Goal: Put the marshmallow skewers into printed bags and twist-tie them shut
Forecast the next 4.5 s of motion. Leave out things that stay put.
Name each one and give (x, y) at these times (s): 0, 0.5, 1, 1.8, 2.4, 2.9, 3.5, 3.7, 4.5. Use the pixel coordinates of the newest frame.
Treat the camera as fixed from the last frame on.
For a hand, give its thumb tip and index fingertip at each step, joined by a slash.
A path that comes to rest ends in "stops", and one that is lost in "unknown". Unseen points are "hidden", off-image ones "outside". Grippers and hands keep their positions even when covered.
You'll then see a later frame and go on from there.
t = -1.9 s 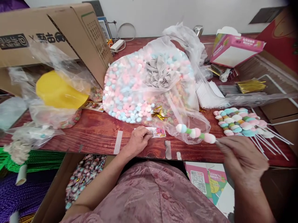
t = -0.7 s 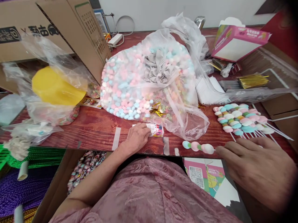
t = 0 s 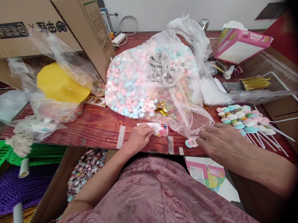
marshmallow skewer with green candies: (194, 142) (181, 141) (146, 150) (178, 139) (189, 137) (180, 146) (178, 142) (179, 142) (174, 142)
printed clear candy bag: (156, 129) (155, 129) (154, 129) (155, 129) (157, 130) (156, 129) (156, 132) (157, 131) (160, 133)
left hand: (152, 132)/(154, 134) (152, 131)/(154, 135) (151, 131)/(152, 133) (153, 132)/(154, 133) (156, 134)/(157, 134) (154, 132)/(154, 136) (154, 134)/(153, 138) (154, 132)/(152, 137) (160, 135)/(160, 138)
right hand: (201, 139)/(203, 147) (194, 148)/(193, 148) (162, 147)/(160, 151) (196, 147)/(194, 146) (208, 149)/(208, 148) (199, 155)/(198, 154) (199, 151)/(197, 150) (203, 154)/(198, 152) (196, 150)/(191, 148)

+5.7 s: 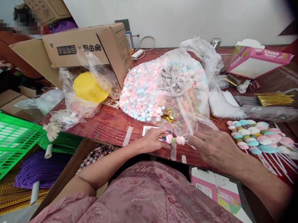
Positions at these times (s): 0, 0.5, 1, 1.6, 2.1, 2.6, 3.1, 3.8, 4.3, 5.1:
marshmallow skewer with green candies: (170, 139) (167, 143) (169, 138) (158, 139) (156, 137) (162, 124) (156, 124) (154, 127) (150, 125) (157, 115)
printed clear candy bag: (162, 137) (163, 141) (159, 130) (149, 129) (150, 126) (152, 119) (150, 116) (148, 122) (147, 121) (157, 112)
left hand: (173, 149)/(169, 142) (167, 153)/(171, 141) (162, 138)/(160, 112) (146, 110)/(153, 124) (152, 119)/(152, 128) (150, 105)/(158, 113) (150, 110)/(158, 116) (144, 107)/(146, 118) (149, 109)/(147, 118) (167, 126)/(165, 133)
right hand: (199, 141)/(191, 144) (195, 144)/(189, 147) (183, 144)/(186, 153) (174, 153)/(171, 153) (167, 147)/(168, 157) (182, 134)/(175, 131) (165, 132)/(165, 140) (166, 136)/(161, 136) (162, 142)/(163, 151) (163, 134)/(162, 142)

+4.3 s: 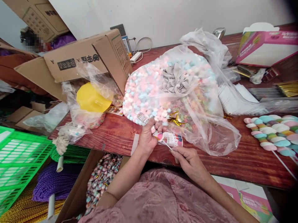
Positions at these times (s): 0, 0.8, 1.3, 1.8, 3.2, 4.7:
marshmallow skewer with green candies: (157, 133) (163, 122) (167, 124) (180, 152) hidden (196, 158)
printed clear candy bag: (153, 129) (163, 119) (167, 120) (185, 143) hidden (199, 157)
left hand: (154, 116)/(153, 126) (176, 134)/(175, 141) (173, 138)/(173, 145) (184, 165)/(174, 172) (172, 159)/(175, 163) (185, 166)/(180, 172)
right hand: (172, 151)/(174, 160) (172, 142)/(172, 150) (182, 144)/(174, 137) (183, 157)/(172, 157) (182, 153)/(181, 154) (201, 162)/(196, 155)

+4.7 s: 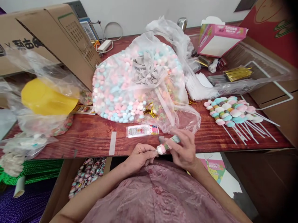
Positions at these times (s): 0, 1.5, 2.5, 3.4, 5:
marshmallow skewer with green candies: (168, 144) (131, 124) (150, 103) (161, 112) (173, 141)
printed clear candy bag: (170, 142) (131, 122) (150, 100) (163, 109) (177, 140)
gold twist tie: hidden hidden (155, 111) (149, 124) (153, 140)
left hand: (159, 153)/(155, 160) (128, 136)/(130, 142) (149, 120)/(150, 122) (153, 125)/(153, 131) (156, 147)/(153, 150)
right hand: (172, 147)/(167, 142) (154, 98)/(153, 99) (158, 111)/(154, 108) (158, 129)/(151, 128) unknown

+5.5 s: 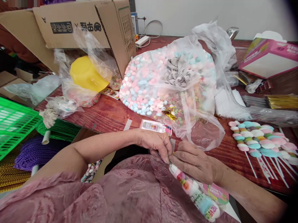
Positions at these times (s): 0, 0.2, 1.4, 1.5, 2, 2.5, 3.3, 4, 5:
marshmallow skewer with green candies: (192, 190) (188, 198) (184, 125) (179, 123) (168, 134) hidden hidden hidden hidden
printed clear candy bag: (197, 196) (194, 205) (183, 128) (178, 126) (167, 131) hidden hidden hidden hidden
gold twist tie: (173, 154) (169, 163) hidden hidden (166, 138) hidden hidden hidden hidden
left hand: (172, 168)/(167, 164) (171, 175)/(164, 167) (182, 123)/(184, 106) (184, 134)/(188, 122) (166, 132)/(172, 132) unknown
right hand: (181, 167)/(168, 164) (178, 170)/(167, 171) (190, 120)/(189, 126) (191, 121)/(188, 127) (167, 142)/(170, 143) (200, 160)/(199, 160) (196, 143)/(191, 144) (187, 142)/(183, 145) (287, 159)/(286, 159)

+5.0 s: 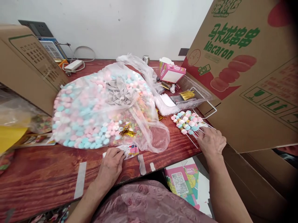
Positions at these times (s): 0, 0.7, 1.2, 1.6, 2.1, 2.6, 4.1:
marshmallow skewer with orange candy: (196, 128) (149, 141) (145, 155) (140, 160) (132, 173) (134, 178) (125, 164)
printed clear candy bag: (126, 151) (124, 152) (124, 153) (124, 156) (124, 174) (126, 186) (123, 164)
left hand: (124, 154)/(126, 154) (122, 154)/(123, 155) (125, 156)/(126, 158) (125, 163)/(126, 162) (136, 183)/(132, 173) (134, 204)/(136, 185) (119, 167)/(121, 163)
right hand: (202, 130)/(202, 129) (168, 145)/(165, 144) (165, 151)/(159, 151) (160, 159)/(154, 160) (155, 168)/(147, 170) (154, 160)/(146, 163) (145, 162)/(140, 164)

